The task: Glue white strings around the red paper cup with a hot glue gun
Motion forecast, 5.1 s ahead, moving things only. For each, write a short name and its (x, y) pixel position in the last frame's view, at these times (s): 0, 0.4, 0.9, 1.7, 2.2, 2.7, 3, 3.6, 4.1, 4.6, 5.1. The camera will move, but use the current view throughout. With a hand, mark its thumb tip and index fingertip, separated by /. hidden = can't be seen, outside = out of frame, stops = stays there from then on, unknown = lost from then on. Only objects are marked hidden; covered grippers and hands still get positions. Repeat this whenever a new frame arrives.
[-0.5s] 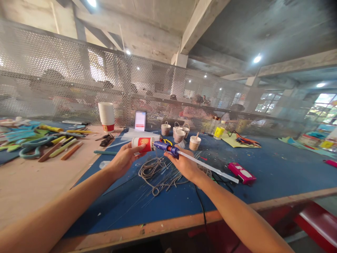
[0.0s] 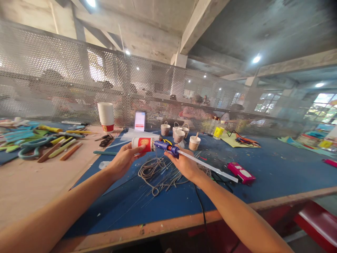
red and white paper cup: (143, 144) (143, 144) (144, 144) (142, 143) (143, 144) (144, 144) (147, 146) (149, 149) (153, 153) (154, 154) (154, 155)
blue hot glue gun: (170, 149) (170, 148) (175, 142) (178, 148) (178, 151) (177, 157) hidden hidden hidden hidden hidden
left hand: (147, 146)/(147, 143) (147, 146)/(147, 144) (148, 146)/(147, 144) (146, 144)/(146, 143) (147, 145)/(146, 143) (147, 146)/(147, 143) (150, 147)/(150, 145) (153, 151)/(154, 149) (158, 156)/(157, 155) (159, 158)/(157, 157) (158, 159)/(157, 158)
right hand: (165, 153)/(171, 153) (166, 153)/(171, 152) (169, 147)/(171, 151) (173, 149)/(177, 156) (173, 150)/(177, 156) (177, 150)/(182, 156) (163, 154)/(163, 152) (164, 153)/(164, 154) (163, 155)/(162, 155) (165, 152)/(165, 153) (166, 151)/(166, 151)

